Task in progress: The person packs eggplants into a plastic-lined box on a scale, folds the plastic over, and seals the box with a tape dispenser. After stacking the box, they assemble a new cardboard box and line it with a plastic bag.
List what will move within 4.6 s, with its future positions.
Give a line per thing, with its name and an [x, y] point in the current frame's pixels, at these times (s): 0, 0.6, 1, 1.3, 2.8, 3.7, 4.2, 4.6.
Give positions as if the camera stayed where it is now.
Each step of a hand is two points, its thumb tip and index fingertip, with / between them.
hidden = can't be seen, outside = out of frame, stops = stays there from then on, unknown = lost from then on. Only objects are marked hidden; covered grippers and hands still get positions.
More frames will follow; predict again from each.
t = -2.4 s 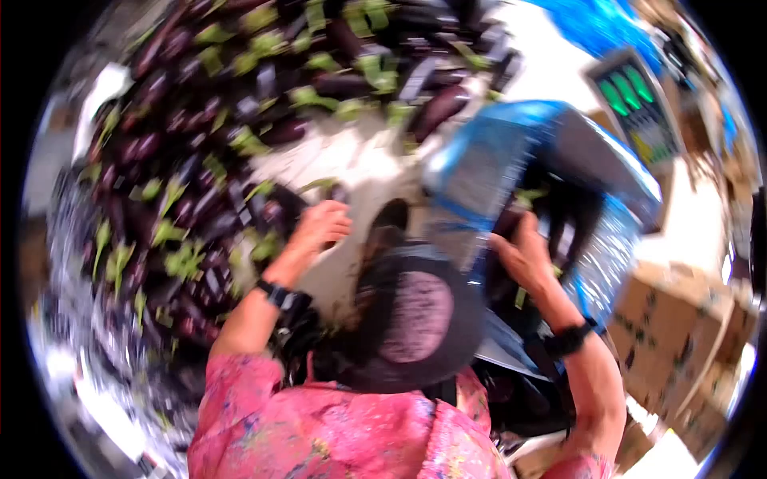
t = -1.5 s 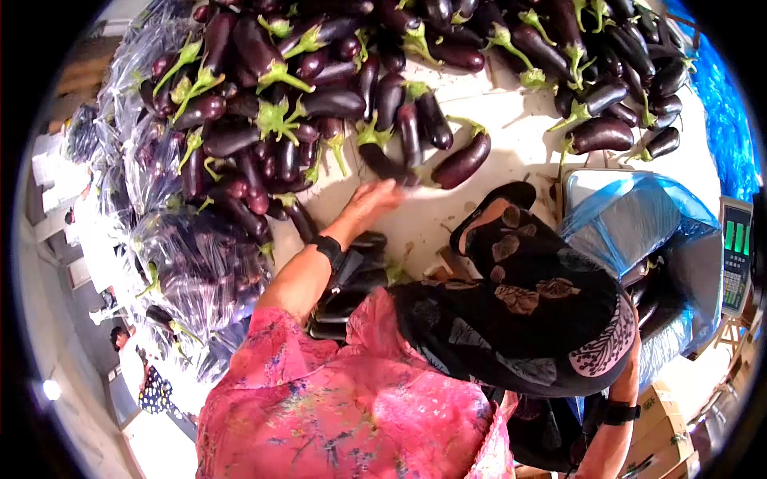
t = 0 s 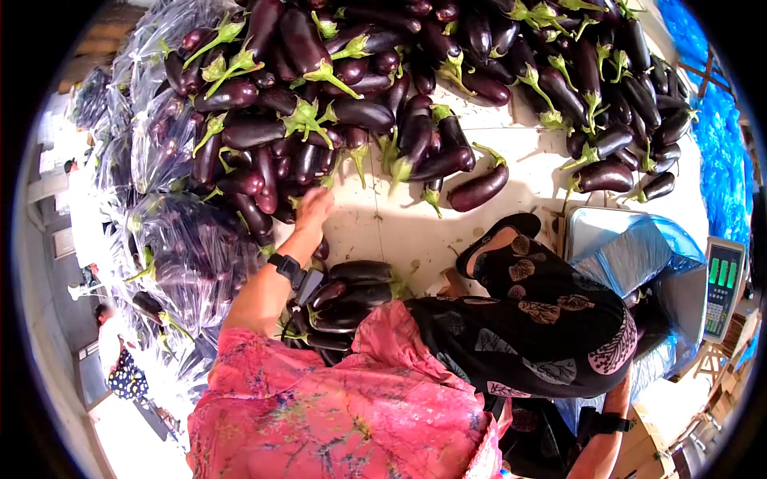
large plump purple eggplant: [303, 43] [303, 43] [303, 43] [303, 43] [303, 43] [291, 15] [463, 44] [682, 271]
slender purple eggplant with long bent stem: hidden [347, 231] [395, 202] [444, 139] stops
small dark eggplant: hidden hidden hidden hidden [378, 233] [342, 220] stops
left hand: [333, 193]/[328, 187] [336, 229]/[350, 225] [389, 201]/[405, 189] [399, 150]/[396, 132] [363, 251]/[368, 217] [280, 26]/[290, 28] [395, 23]/[477, 55] [677, 333]/[708, 265]
right hand: [620, 334]/[611, 321] [625, 339]/[616, 327] [616, 333]/[610, 321] [607, 330]/[605, 318] [602, 356]/[606, 335] [600, 351]/[606, 334] [600, 362]/[610, 342] [696, 382]/[691, 345]

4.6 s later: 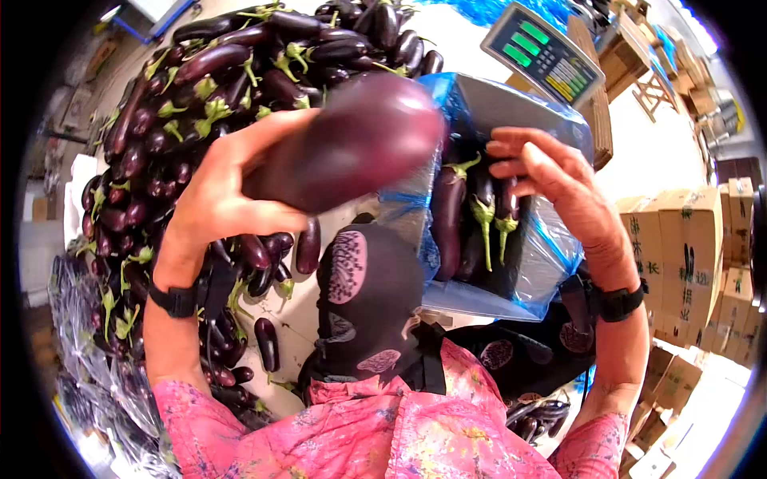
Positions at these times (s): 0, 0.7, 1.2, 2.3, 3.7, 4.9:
large plump purple eggplant: [348, 146] [501, 234] [467, 234] [481, 228] [472, 234] [472, 234]
slender purple eggplant with long bent stem: [308, 245] hidden hidden hidden hidden [260, 256]
left hand: [303, 222]/[323, 121] [461, 197]/[475, 177] [464, 221]/[490, 191] [470, 179]/[488, 158] [334, 152]/[336, 152] [251, 240]/[252, 243]
right hand: [525, 153]/[497, 138] [495, 241]/[516, 235] [453, 249]/[492, 242] [500, 283]/[514, 270] [508, 292]/[506, 247] [482, 200]/[482, 184]

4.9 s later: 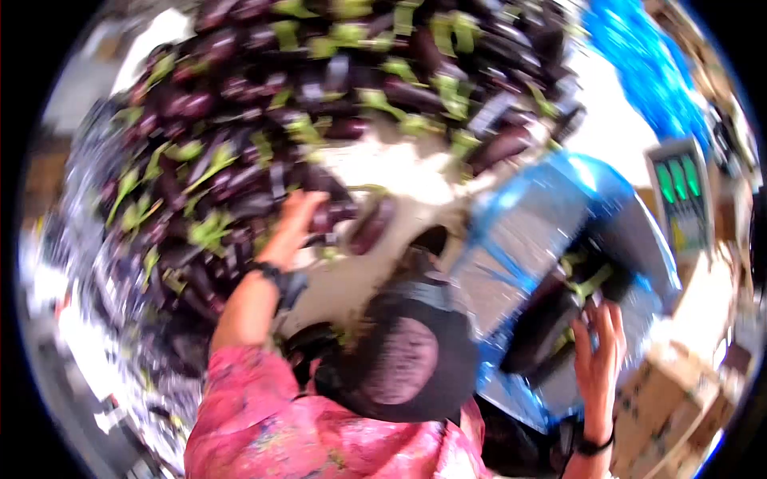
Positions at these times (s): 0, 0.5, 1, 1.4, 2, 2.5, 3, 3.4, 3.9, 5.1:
large plump purple eggplant: [542, 333] [542, 333] [542, 333] [542, 333] [542, 333] [542, 333] [542, 359] [537, 376] [541, 376] [546, 369]
long reddish-purple eggplant: [536, 305] [536, 305] [536, 305] [536, 305] [552, 295] [550, 298] [546, 318] [537, 346] [538, 346] [543, 337]
slender purple eggplant with long bent stem: [321, 213] [394, 198] [493, 206] [450, 184] [287, 192] [283, 165] stops
curved purple eggplant: [372, 224] [372, 224] [372, 224] [372, 224] [372, 224] [372, 224] [383, 215] [389, 201] [399, 208] [345, 266]
left hand: [321, 196]/[319, 197] [401, 202]/[415, 182] [520, 209]/[519, 185] [465, 195]/[467, 164] [288, 194]/[284, 176] [337, 238]/[328, 207] [385, 239]/[377, 201] [378, 191]/[403, 178] [386, 188]/[413, 190] [311, 224]/[306, 206]
right hand: [582, 323]/[591, 309] [595, 278]/[605, 273] [575, 251]/[572, 254] [576, 257]/[574, 259] [589, 268]/[588, 282] [591, 274]/[592, 290] [594, 309]/[593, 316] [586, 357]/[588, 358] [585, 358]/[588, 359] [598, 339]/[593, 341]

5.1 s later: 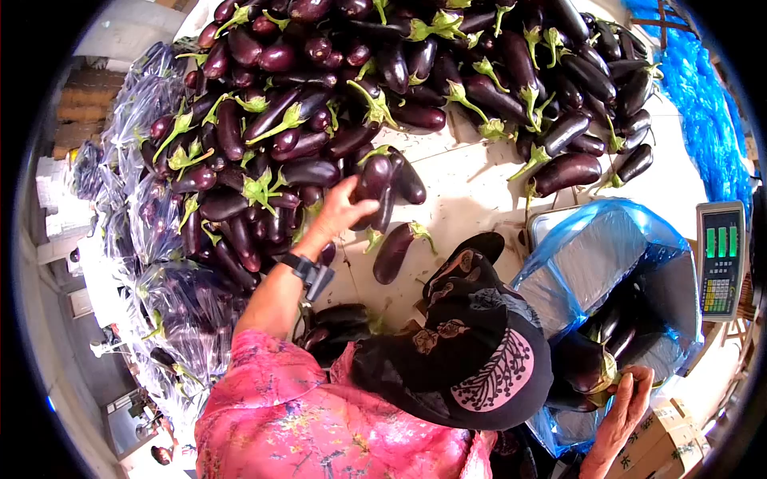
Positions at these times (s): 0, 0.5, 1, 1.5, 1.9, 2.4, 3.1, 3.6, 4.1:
large plump purple eggplant: [573, 395] [574, 389] [574, 389] [573, 389] [567, 390] hidden hidden hidden [590, 404]
long reddish-purple eggplant: [581, 363] [587, 358] [588, 358] [584, 361] [573, 365] [550, 366] [552, 367] [556, 369] [595, 365]
dark glossy eggplant with long stem: [407, 180] [407, 180] [429, 158] [420, 131] [453, 131] [704, 351] [628, 307] [636, 307] [639, 326]
dark curved eggplant: [373, 183] [375, 123] [482, 119] [482, 119] [482, 119] hidden hidden hidden hidden
left hand: [375, 204]/[371, 184] [346, 111]/[367, 108] [428, 171]/[430, 146] [381, 96]/[440, 105] [431, 84]/[483, 111] [689, 368]/[721, 325] [644, 328]/[659, 303] [626, 311]/[665, 310] [638, 331]/[669, 328]
right hand: [630, 375]/[624, 376] [635, 372]/[626, 374] [635, 372]/[628, 373] [632, 375]/[623, 377] [617, 385]/[617, 385] [564, 415]/[576, 408] [561, 427]/[582, 408] [579, 414]/[591, 407] [643, 376]/[637, 379]

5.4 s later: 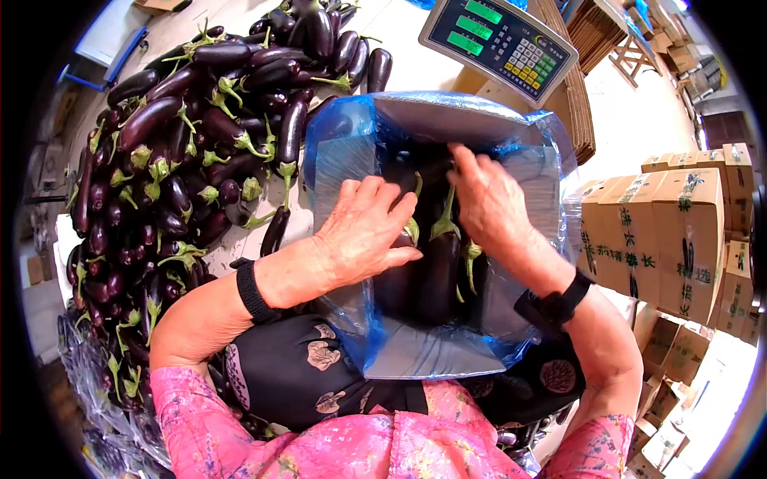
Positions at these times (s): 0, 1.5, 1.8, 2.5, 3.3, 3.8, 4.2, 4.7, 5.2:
large plump purple eggplant: [439, 275] [436, 304] [449, 308] [468, 305] [458, 305] [449, 285] [442, 274] [445, 295] [443, 280]
long reddish-purple eggplant: [395, 281] [394, 299] [403, 305] [421, 306] [412, 305] [406, 267] [399, 262] [401, 295] [400, 260]
dark glossy eggplant with long stem: [425, 168] [454, 190] [437, 202] [442, 172] [429, 179] [430, 162] [425, 164] [421, 166] [423, 173]
left hand: [409, 253]/[414, 194] [433, 209]/[466, 160] [418, 226]/[433, 181] [429, 180]/[466, 154] [431, 200]/[431, 148] [430, 185]/[436, 148] [419, 176]/[418, 154] [418, 195]/[423, 157] [427, 182]/[420, 152]
right hand: [454, 178]/[459, 151] [395, 273]/[400, 266] [407, 274]/[401, 266] [432, 276]/[429, 275] [423, 279]/[422, 274] [430, 219]/[424, 227] [403, 209]/[408, 222] [398, 261]/[414, 268] [418, 194]/[435, 194]

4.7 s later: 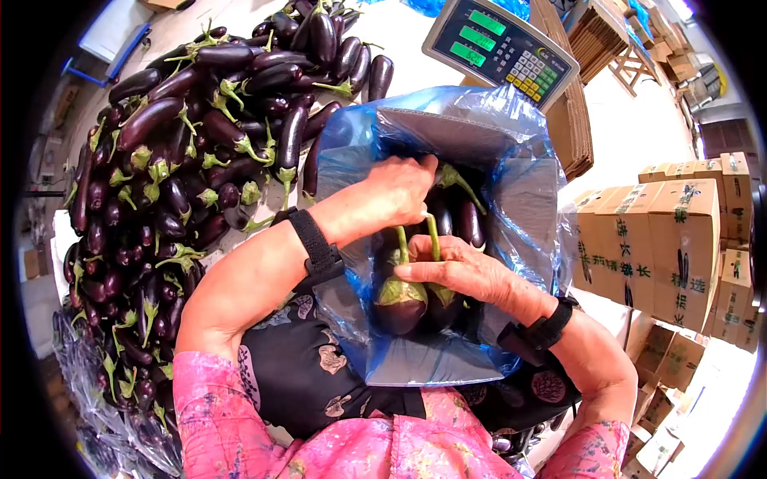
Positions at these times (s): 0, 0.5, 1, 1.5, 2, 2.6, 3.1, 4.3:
blue plastic liner bag: [441, 234] [441, 234] [441, 234] [441, 234] [441, 234] [440, 232] [426, 267] [430, 272]
large plump purple eggplant: [442, 304] [439, 288] [433, 287] stops
long reddish-purple eggplant: [399, 303] [397, 268] [395, 290] [393, 276] stops
left hand: [418, 206]/[424, 168] [428, 194]/[421, 163] [422, 253]/[419, 214] [383, 193]/[387, 152] [373, 115]/[355, 79] [356, 122]/[362, 117] [311, 190]/[315, 170] [415, 249]/[434, 202]
right hand: [398, 272]/[413, 278] [419, 204]/[435, 205] [439, 218]/[443, 212] [523, 209]/[525, 200] [555, 170]/[563, 154] [541, 151]/[538, 153] [460, 284]/[473, 275] [446, 257]/[462, 241]

